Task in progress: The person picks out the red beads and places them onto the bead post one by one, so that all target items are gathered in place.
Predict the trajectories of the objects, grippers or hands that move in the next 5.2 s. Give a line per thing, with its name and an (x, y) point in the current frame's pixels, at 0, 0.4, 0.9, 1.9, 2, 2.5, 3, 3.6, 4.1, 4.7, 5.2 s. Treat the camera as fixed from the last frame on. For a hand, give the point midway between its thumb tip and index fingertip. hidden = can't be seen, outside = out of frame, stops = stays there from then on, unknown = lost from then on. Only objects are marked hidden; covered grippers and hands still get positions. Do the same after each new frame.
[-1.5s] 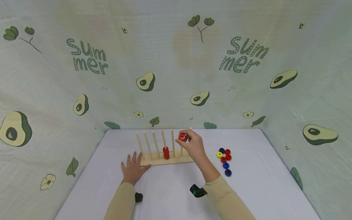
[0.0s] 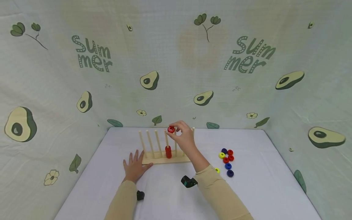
red bead: (171, 130) (170, 130) (168, 128) (167, 129) (167, 129) (167, 129) (166, 129) (166, 129) (165, 130) (165, 130) (165, 138)

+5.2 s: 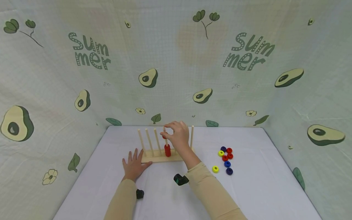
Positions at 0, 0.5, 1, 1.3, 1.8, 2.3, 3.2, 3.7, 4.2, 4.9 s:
red bead: (164, 136) (167, 143) stops
right hand: (162, 130) (164, 130) (171, 134) (179, 135) (192, 141) (204, 148) (220, 156) (224, 157) stops

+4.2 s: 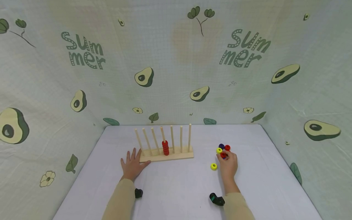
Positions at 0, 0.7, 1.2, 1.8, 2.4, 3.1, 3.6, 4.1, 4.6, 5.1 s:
red bead: (223, 155) (222, 155) (220, 156) (220, 156) (217, 154) (206, 153) (199, 151) (187, 147) (178, 144) (171, 137)
right hand: (222, 155) (223, 156) (221, 158) (221, 158) (219, 156) (206, 155) (198, 153) (185, 149) (175, 147) (169, 139)

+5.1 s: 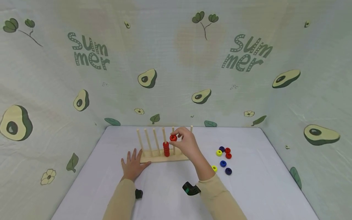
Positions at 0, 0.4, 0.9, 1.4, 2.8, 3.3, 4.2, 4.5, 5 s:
red bead: (173, 138) (171, 132) (168, 130) (167, 128) (164, 128) stops
right hand: (171, 140) (168, 134) (165, 130) (164, 129) (163, 129) stops

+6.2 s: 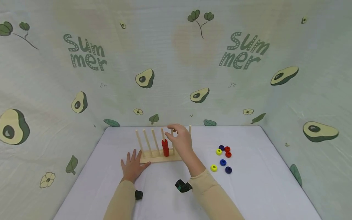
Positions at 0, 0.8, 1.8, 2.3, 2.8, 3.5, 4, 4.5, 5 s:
right hand: (166, 131) (187, 137) (209, 144) (218, 148) (224, 151) (229, 154) stops

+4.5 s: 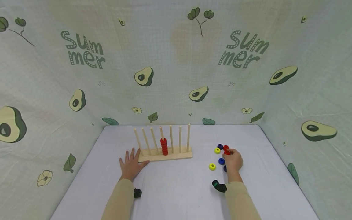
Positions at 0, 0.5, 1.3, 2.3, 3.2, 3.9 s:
red bead: (228, 152) (228, 152) (223, 149) (207, 143) (188, 143) (178, 142)
right hand: (229, 155) (229, 154) (225, 151) (207, 143) (187, 144) (176, 143)

